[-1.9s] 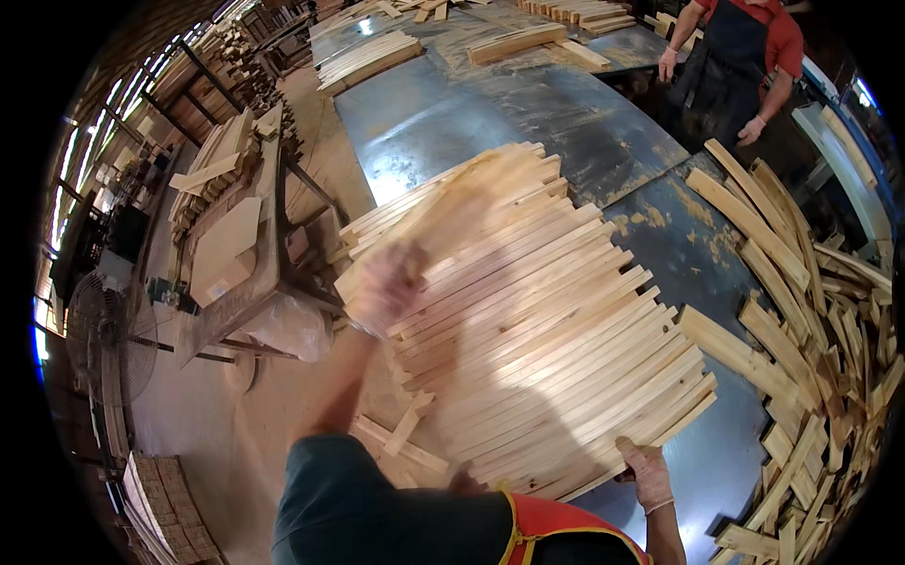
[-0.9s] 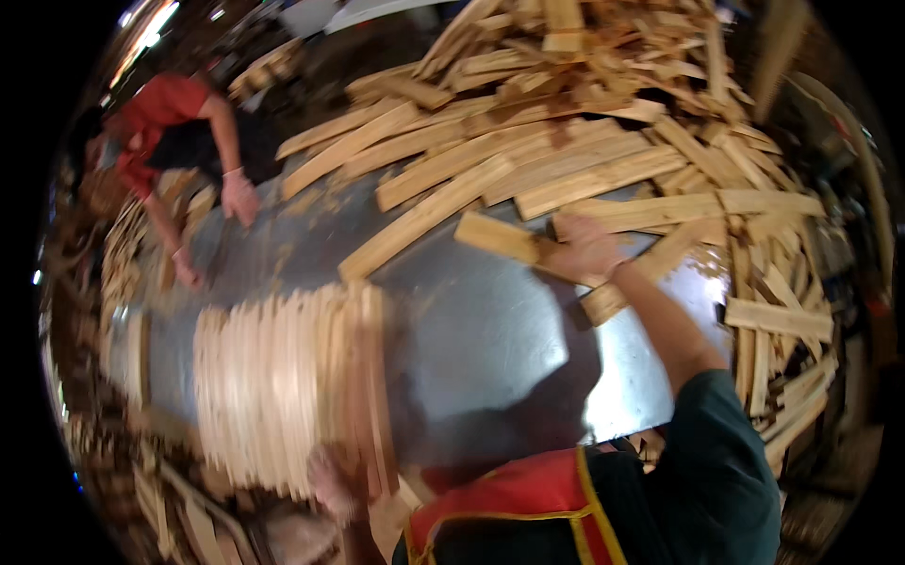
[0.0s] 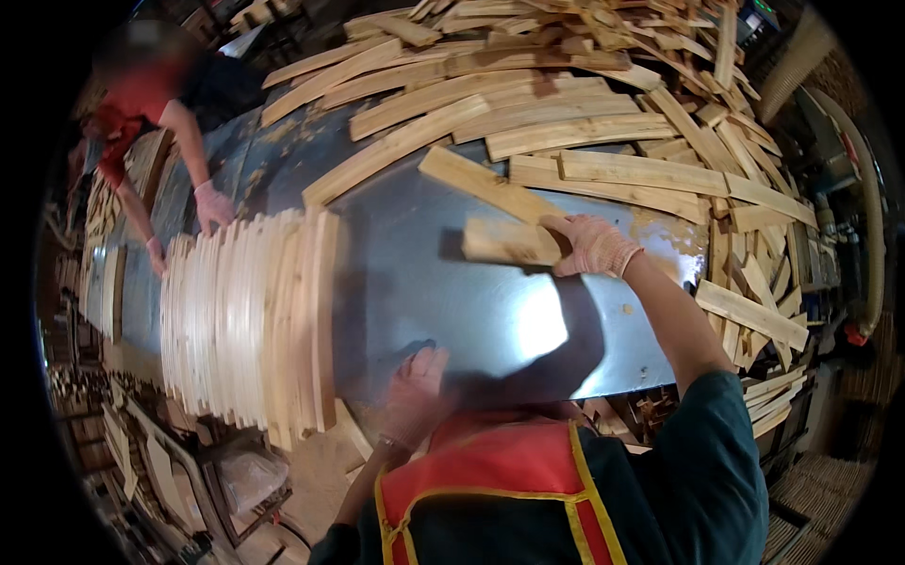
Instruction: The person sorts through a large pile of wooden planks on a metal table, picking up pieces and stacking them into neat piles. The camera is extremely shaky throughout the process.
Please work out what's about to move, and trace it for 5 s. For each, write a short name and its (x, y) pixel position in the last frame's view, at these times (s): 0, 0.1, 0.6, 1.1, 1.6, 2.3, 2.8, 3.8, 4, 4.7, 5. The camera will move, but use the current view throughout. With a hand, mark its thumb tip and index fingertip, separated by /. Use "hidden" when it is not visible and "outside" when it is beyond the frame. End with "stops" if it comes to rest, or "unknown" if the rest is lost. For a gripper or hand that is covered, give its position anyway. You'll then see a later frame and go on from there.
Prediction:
yellowish plank with dark streak: (287, 325) (287, 325) (287, 325) (287, 325) (287, 325) (263, 283) (271, 225) (253, 230) (303, 221) (311, 263) (306, 283)
knotty wooden plank: (520, 243) (516, 260) (388, 279) (324, 281) (277, 309) (271, 325) (271, 325) hidden hidden hidden hidden
light wooden plank: (502, 194) (502, 194) (502, 194) (487, 227) (342, 299) (436, 251) (407, 292) (299, 291) (271, 296) (271, 342) (271, 342)
left hand: (455, 393)/(439, 347) (463, 389)/(441, 340) (414, 374)/(408, 350) (375, 372)/(361, 347) (345, 381)/(324, 361) (296, 369)/(257, 341) (299, 312)/(266, 276) (308, 342)/(308, 298) (353, 351)/(313, 314) (353, 379)/(332, 358) (387, 392)/(371, 364)
right hand: (558, 269)/(550, 224) (514, 255)/(508, 225) (479, 258)/(492, 231) (515, 245)/(517, 236) (369, 349)/(378, 340) (495, 269)/(489, 238) (417, 286)/(425, 288) (348, 295)/(348, 293) (327, 297)/(320, 285) (334, 319)/(343, 274) (369, 270)/(347, 272)

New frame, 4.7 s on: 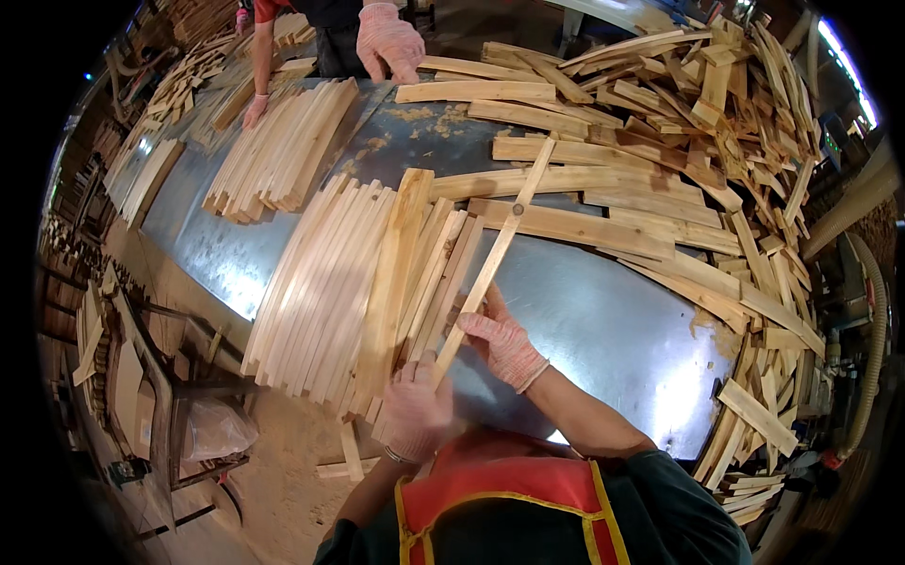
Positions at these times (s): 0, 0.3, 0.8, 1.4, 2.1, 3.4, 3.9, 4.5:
yellowish plank with dark streak: (495, 257) (509, 275) (492, 268) (510, 307) (481, 259) (410, 160) (410, 160) hidden
wide yellowish plank: (390, 290) (390, 290) (391, 273) (444, 302) (402, 293) (391, 297) (388, 297) (554, 274)
left hand: (447, 381)/(432, 355) (489, 403)/(495, 372) (399, 359)/(367, 328) (430, 367)/(467, 349) (419, 366)/(432, 345) (410, 379)/(416, 376) (376, 390)/(394, 380) (442, 365)/(436, 339)
right hand: (465, 318)/(469, 279) (518, 286)/(480, 279) (502, 296)/(498, 291) (517, 339)/(513, 317) (477, 304)/(508, 266) (491, 294)/(494, 280) (462, 328)/(463, 308) (546, 381)/(530, 349)

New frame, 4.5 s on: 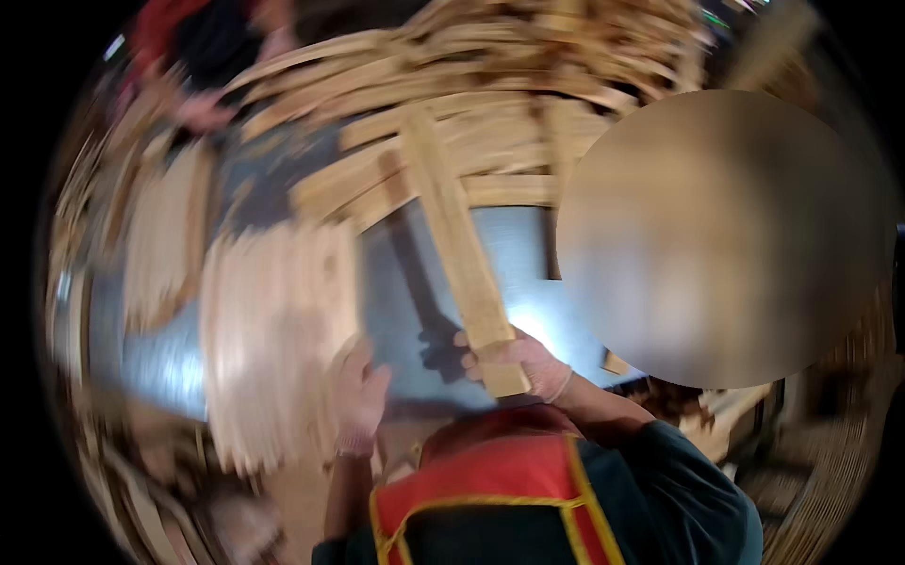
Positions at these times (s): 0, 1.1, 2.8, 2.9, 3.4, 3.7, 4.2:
row of stacked wooden planks: (280, 339) (280, 339) (280, 337) (274, 336) (247, 323) (208, 314) (188, 299)
smooth tan plank: hidden (484, 187) (364, 323) (364, 330) hidden hidden hidden
left hand: (392, 371)/(378, 346) (496, 244)/(499, 244) (377, 425)/(344, 387) (360, 440)/(337, 404) (202, 382)/(202, 382) (167, 363)/(168, 366) (324, 200)/(312, 172)
right hand: (497, 356)/(471, 325) (744, 410)/(753, 411) (378, 356)/(387, 324) (375, 347)/(392, 316) (306, 364)/(329, 346) (244, 356)/(272, 332) (457, 178)/(464, 185)

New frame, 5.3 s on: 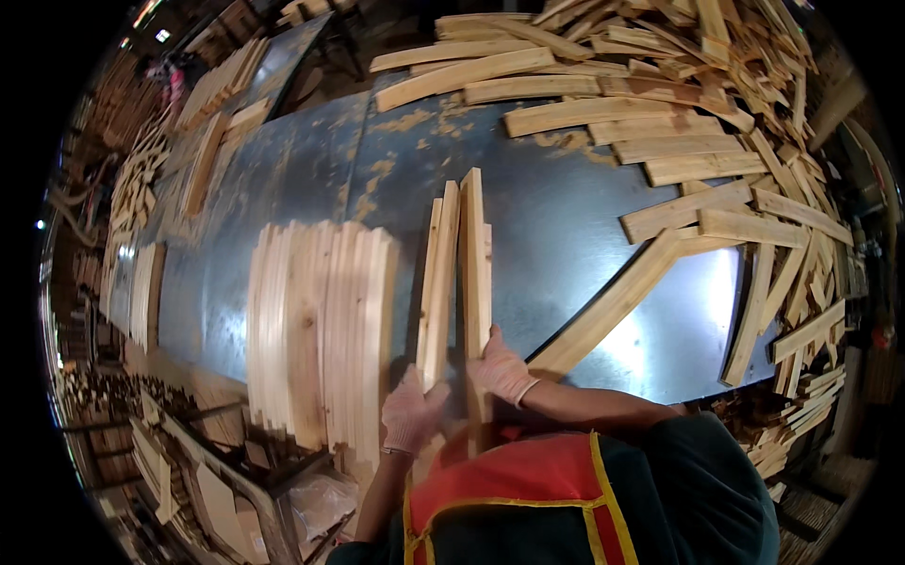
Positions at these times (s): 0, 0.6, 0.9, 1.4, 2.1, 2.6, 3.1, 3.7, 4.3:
row of stacked wooden planks: (320, 336) (333, 323) stops
pair of wooden planks: (438, 290) (394, 317) hidden hidden hidden hidden hidden hidden hidden
pair of long wooden planks: (477, 290) (410, 300) (400, 318) (400, 318) (400, 318) hidden hidden hidden hidden
golden wooden plank: (608, 304) (608, 304) (626, 291) (599, 261) (427, 318) (422, 333) (422, 333) (422, 333) hidden
broad wooden plank: (754, 229) (754, 229) (754, 229) (701, 250) (607, 227) (607, 227) (614, 198) (458, 305) hidden
tan wooden plank: hidden (720, 243) (700, 246) (651, 319) (605, 309) (625, 280) (626, 216) (467, 304) hidden
pale wooden plank: (751, 314) (751, 314) (751, 314) (751, 314) (668, 296) (684, 284) (677, 264) (480, 304) hidden
left hand: (442, 389)/(419, 376) (427, 377)/(398, 346) (555, 378)/(546, 329) (568, 344)/(553, 313) (424, 412)/(404, 382) (581, 369)/(568, 326) (586, 303)/(571, 257) (491, 419)/(451, 391) (548, 364)/(532, 316)
right hand: (463, 364)/(487, 335) (573, 300)/(568, 298) (722, 234)/(720, 237) (650, 304)/(656, 285) (644, 316)/(669, 283) (693, 308)/(708, 278) (690, 267)/(685, 255) (475, 368)/(478, 349) (633, 245)/(619, 219)

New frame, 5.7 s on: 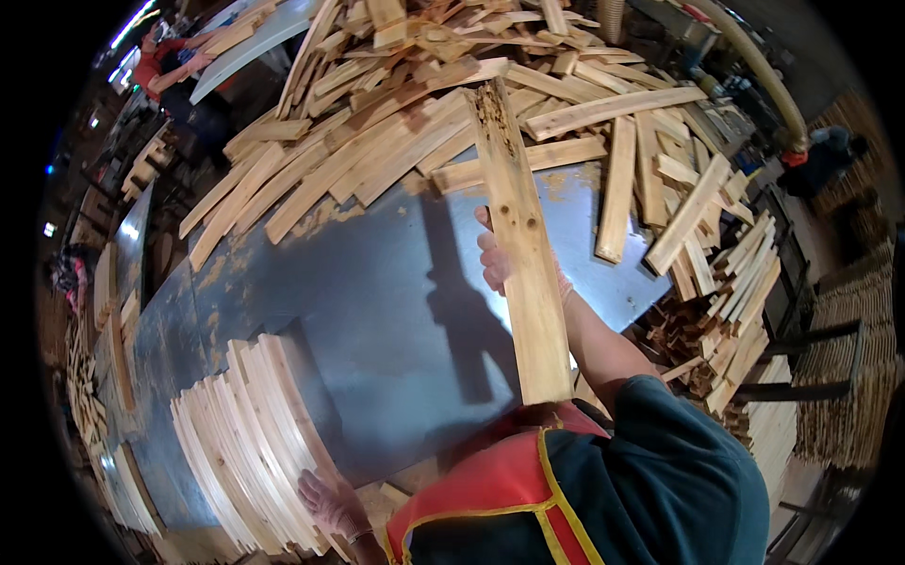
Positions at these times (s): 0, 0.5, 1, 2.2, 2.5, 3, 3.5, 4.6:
plank with rough bark patch: (520, 240) (533, 290) (581, 273) hidden hidden hidden hidden hidden
pale pinkish plank: (689, 213) (689, 213) (689, 213) (670, 186) (604, 194) (371, 305) (314, 431) hidden
two crossed wooden planks: hidden (721, 191) (721, 191) (719, 184) (695, 187) (537, 256) (407, 329) hidden
left hand: (339, 481)/(304, 472) (450, 373)/(427, 334) (571, 300)/(565, 298) (659, 231)/(649, 226) (597, 261)/(590, 253) (407, 387)/(391, 377) (413, 360)/(383, 352) (345, 409)/(320, 394)
right hand: (531, 207)/(484, 212) (589, 327)/(587, 306) (585, 349)/(573, 335) (736, 210)/(732, 214) (715, 198)/(707, 197) (546, 280)/(545, 260) (421, 340)/(423, 320) (652, 205)/(651, 201)

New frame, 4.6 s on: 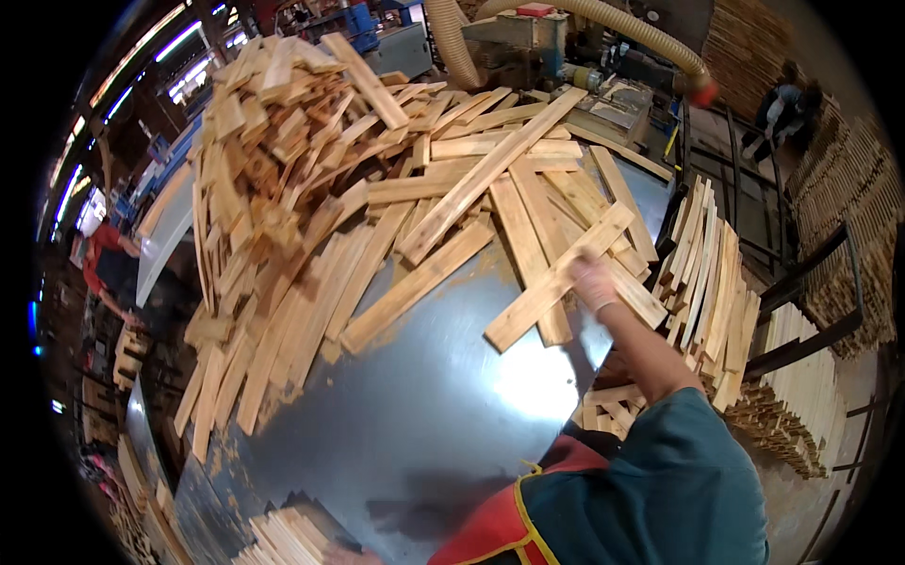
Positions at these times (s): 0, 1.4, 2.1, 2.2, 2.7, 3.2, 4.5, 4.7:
bunch of wooden planks: (559, 275) (526, 320) (420, 440) (404, 449) (425, 466) (385, 536) (349, 520) (358, 538)
reddish wooden plank: hidden (467, 308) (368, 506) (359, 527) (358, 562) (358, 562) hidden hidden
pale knotted plank: hidden (504, 315) (386, 517) stops
left hand: (355, 547)/(329, 541) (478, 399)/(453, 370) outside/(418, 557) outside (426, 528)/(392, 529) (404, 550)/(389, 542) outside (422, 562)/(385, 561)
right hand: (574, 260)/(573, 254) (543, 324)/(537, 329) (441, 466)/(451, 429) (445, 485)/(434, 443) (427, 448)/(430, 417) (396, 543)/(390, 532) (403, 561)/(396, 556) (378, 439)/(378, 412)

